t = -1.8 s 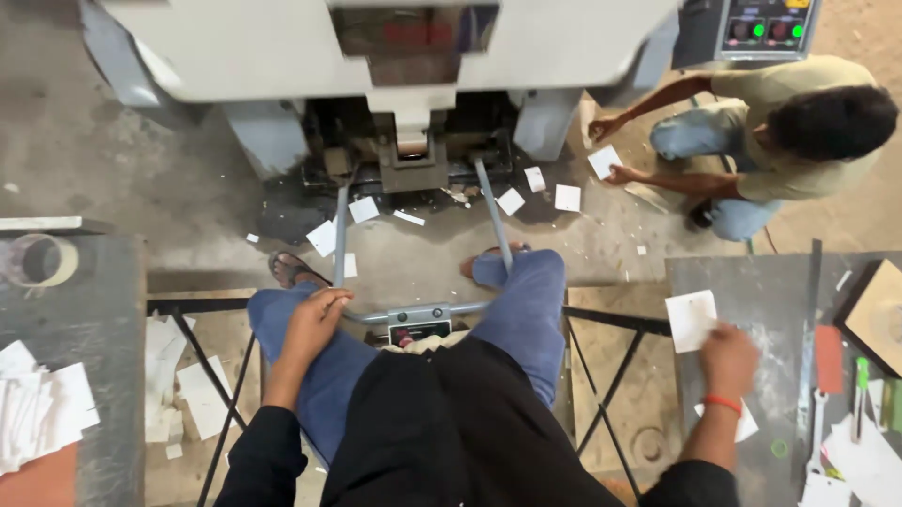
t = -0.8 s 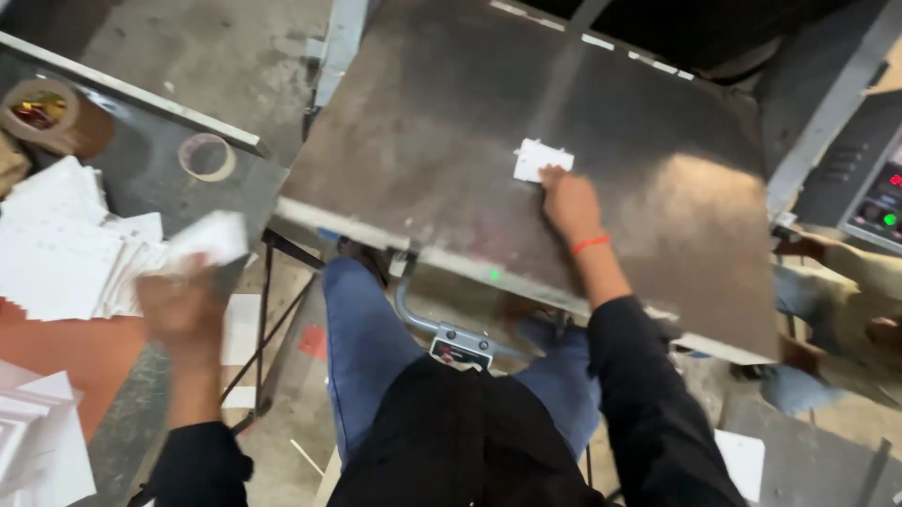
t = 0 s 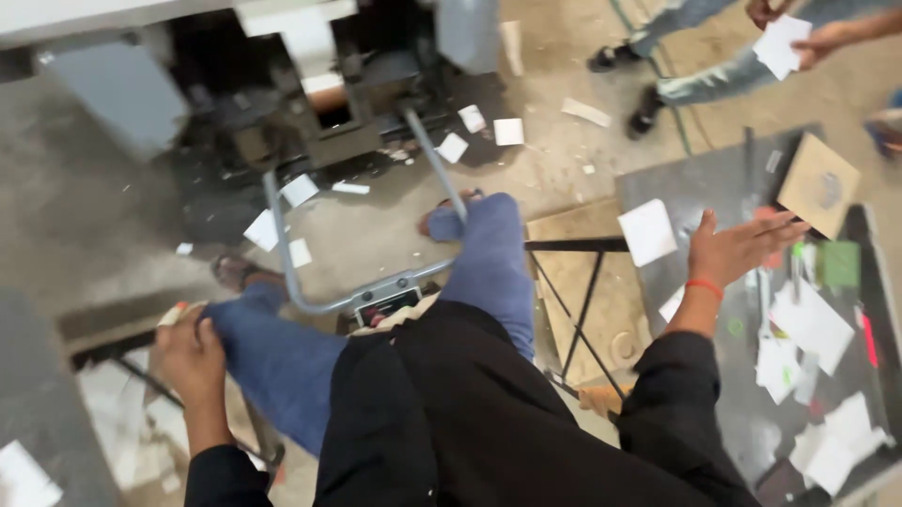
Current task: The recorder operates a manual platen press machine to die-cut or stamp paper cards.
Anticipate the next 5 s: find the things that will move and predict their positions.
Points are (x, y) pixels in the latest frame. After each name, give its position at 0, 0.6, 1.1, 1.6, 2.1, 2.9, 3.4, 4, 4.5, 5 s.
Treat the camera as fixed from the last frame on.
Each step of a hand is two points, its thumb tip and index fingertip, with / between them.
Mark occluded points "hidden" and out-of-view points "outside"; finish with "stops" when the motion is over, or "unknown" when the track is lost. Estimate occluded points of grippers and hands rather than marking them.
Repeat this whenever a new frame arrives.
white paper card: hidden hidden (246, 86) (214, 329) hidden hidden hidden hidden hidden hidden
white paper card: (647, 232) (622, 225) (612, 148) (262, 149) hidden hidden hidden (287, 284) outside hidden
white paper card: hidden hidden (614, 267) (614, 267) (614, 267) (620, 234) (629, 230) (260, 192) (183, 53) hidden
white paper card: hidden hidden hidden hidden hidden hidden hidden (606, 318) (606, 318) (638, 227)
left hand: (198, 323)/(195, 318) (263, 311)/(259, 302) (332, 248)/(340, 229) (238, 355)/(236, 330) outside (325, 327)/(321, 316) (303, 304)/(306, 292) (349, 316)/(327, 270) outside (182, 393)/(178, 382)
right hand: (700, 210)/(757, 210) (607, 236)/(628, 230) (619, 172)/(615, 157) (316, 166)/(287, 150) (207, 10)/outside (620, 239)/(624, 235) (657, 232)/(652, 216) (318, 196)/(295, 181) (227, 70)/(253, 46) (586, 213)/(595, 205)

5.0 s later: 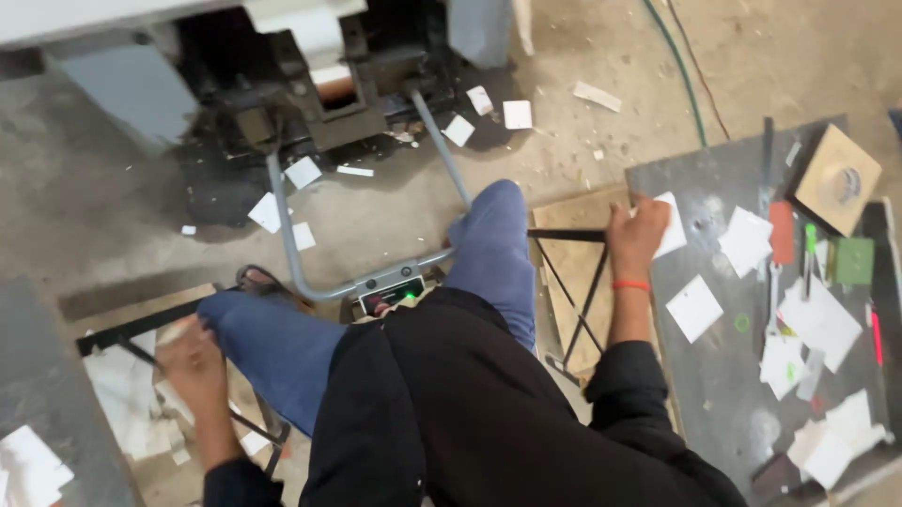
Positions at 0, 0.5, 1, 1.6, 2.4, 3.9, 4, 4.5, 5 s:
white paper card: (667, 224) (660, 232) (712, 208) (309, 147) hidden (299, 136) (320, 178) outside hidden
white paper card: hidden hidden (666, 239) (666, 239) (666, 239) (455, 99) (362, 126) (326, 44) hidden
left hand: (201, 347)/(198, 337) (351, 294)/(346, 283) (348, 263)/(345, 256) (372, 290)/(358, 243) (104, 414)/(83, 403) (382, 162)/(359, 119) (395, 211)/(360, 155) outside (205, 375)/(190, 355)
right hand: (612, 206)/(623, 199) (653, 245)/(660, 243) (713, 237)/(709, 219) (361, 160)/(341, 143) (546, 166)/(538, 144) (492, 145)/(476, 112) (409, 156)/(389, 128) (322, 85)/(337, 58) (542, 193)/(533, 173)

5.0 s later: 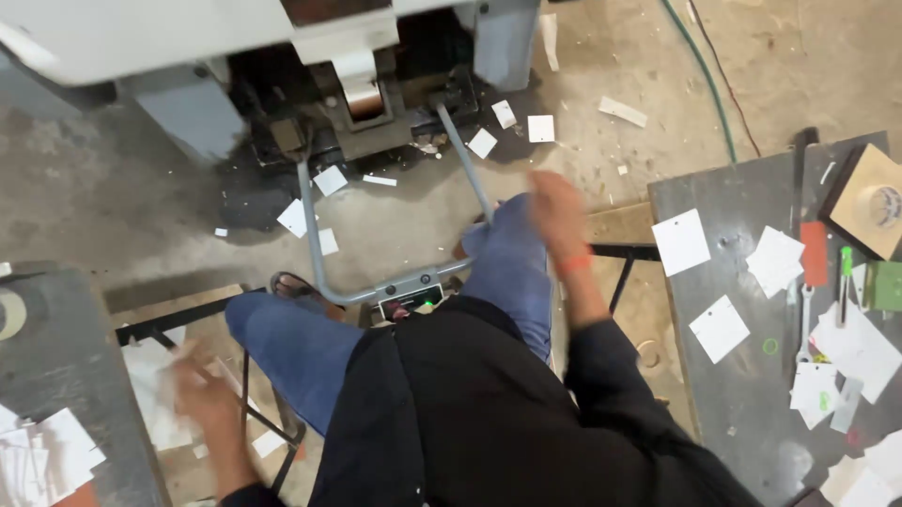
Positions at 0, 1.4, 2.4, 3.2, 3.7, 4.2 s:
white paper card: (681, 242) (483, 97) hidden hidden hidden (361, 201)
white paper card: hidden (674, 242) (674, 242) (681, 225) (728, 194) (340, 151)
left hand: (216, 374)/(202, 355) (371, 152)/(356, 123) (59, 483)/(15, 478) (366, 286)/(363, 274) (363, 262)/(343, 271) (397, 261)/(374, 208)
right hand: (536, 191)/(526, 171) (518, 132)/(506, 111) (427, 135)/(415, 116) (676, 243)/(684, 244) (735, 220)/(725, 206) (383, 169)/(356, 150)

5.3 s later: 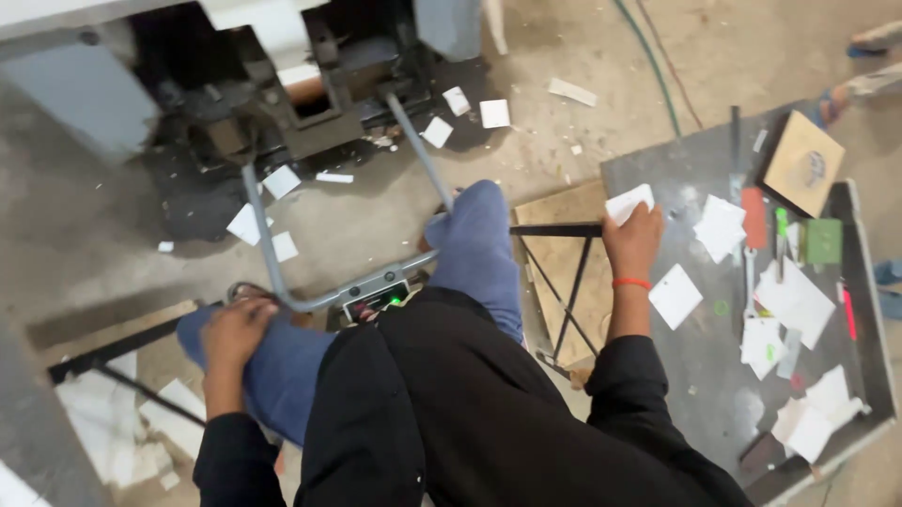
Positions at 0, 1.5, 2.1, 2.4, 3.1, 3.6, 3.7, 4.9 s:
white paper card: hidden (287, 241) outside hidden hidden hidden hidden hidden
white paper card: (630, 204) (273, 155) hidden hidden hidden outside outside hidden
white paper card: hidden (631, 249) (631, 249) (631, 249) (648, 232) (646, 106) (518, 81) hidden
left hand: (266, 306)/(261, 297) (332, 287)/(312, 243) outside (64, 434)/(55, 426) (322, 286)/(319, 279) (291, 208)/(298, 199) (300, 160)/(306, 148) (83, 434)/(71, 424)
right hand: (605, 215)/(631, 206) (325, 171)/(296, 159) (209, 33)/outside (532, 183)/(557, 165) (639, 240)/(643, 247) (674, 152)/(664, 131) (566, 120)/(557, 94) (478, 164)/(476, 153)

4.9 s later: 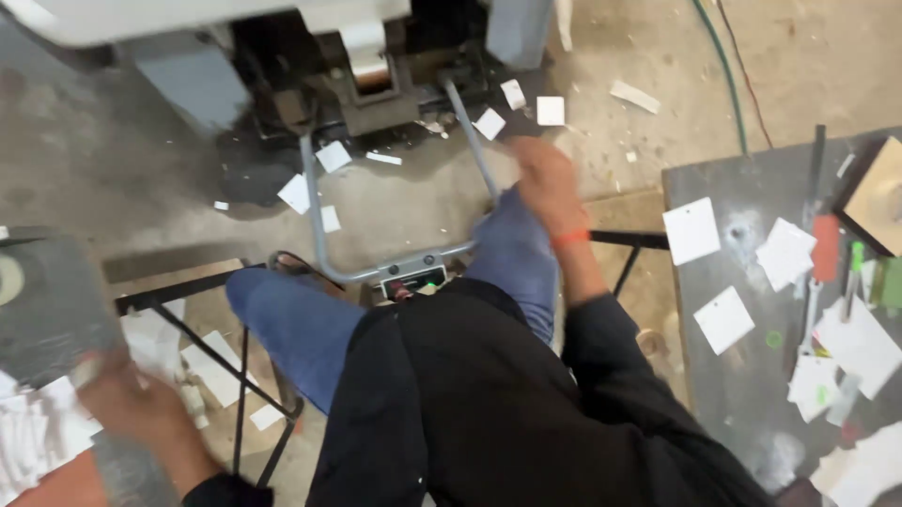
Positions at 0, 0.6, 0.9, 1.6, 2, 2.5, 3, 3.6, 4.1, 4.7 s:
white paper card: hidden hidden hidden (339, 177) (56, 376) hidden hidden hidden hidden hidden
white paper card: (691, 231) (676, 226) (683, 222) (377, 124) (349, 63) hidden hidden hidden (354, 110) outside
white paper card: hidden hidden hidden (682, 252) (682, 252) (682, 252) (671, 232) (692, 241) (415, 100) outside
left hand: (143, 375)/(134, 364) (355, 282)/(352, 272) (337, 268)/(337, 260) (406, 217)/(375, 156) (119, 392)/(100, 371) (29, 426)/outside (368, 287)/(365, 270) (351, 255)/(354, 247) (401, 186)/(375, 135) outside
right hand: (526, 158)/(525, 147) (681, 234)/(684, 230) (671, 239)/(674, 244) (413, 148)/(394, 125) (346, 96)/(352, 78) (490, 160)/(485, 147) (661, 242)/(680, 232) (710, 247)/(708, 240) (457, 136)/(442, 109) (290, 35)/(310, 10)

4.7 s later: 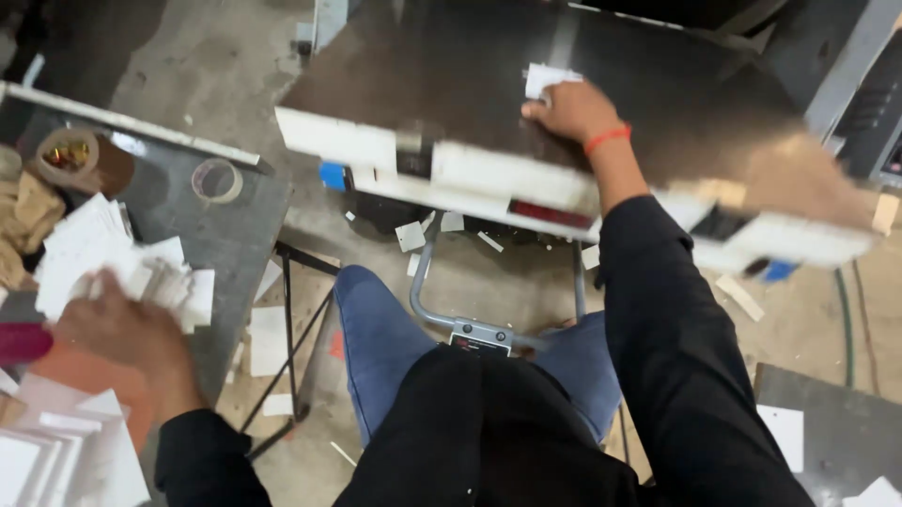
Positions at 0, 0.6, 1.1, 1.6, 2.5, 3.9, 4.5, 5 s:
white paper card: (551, 82) hidden hidden (566, 37) (181, 244) hidden hidden hidden
white paper card: (781, 437) (795, 408) (789, 415) outside (560, 101) hidden (531, 200) (213, 271)
white paper card: hidden hidden hidden (779, 425) (779, 425) (789, 440) (570, 219) (531, 153)
left hand: (137, 304)/(128, 282) (378, 293)/(379, 281) (451, 299)/(449, 296) (490, 260)/(472, 260) (200, 283)/(196, 264) (460, 300)/(462, 293) (541, 265)/(539, 214) (225, 296)/(224, 290)
right hand: (525, 108)/(545, 99) (736, 392)/(777, 404) (779, 433)/(779, 440) (861, 435)/(868, 426) (533, 135)/(553, 122) (771, 451)/(775, 456) (588, 242)/(587, 218) (524, 170)/(536, 154)

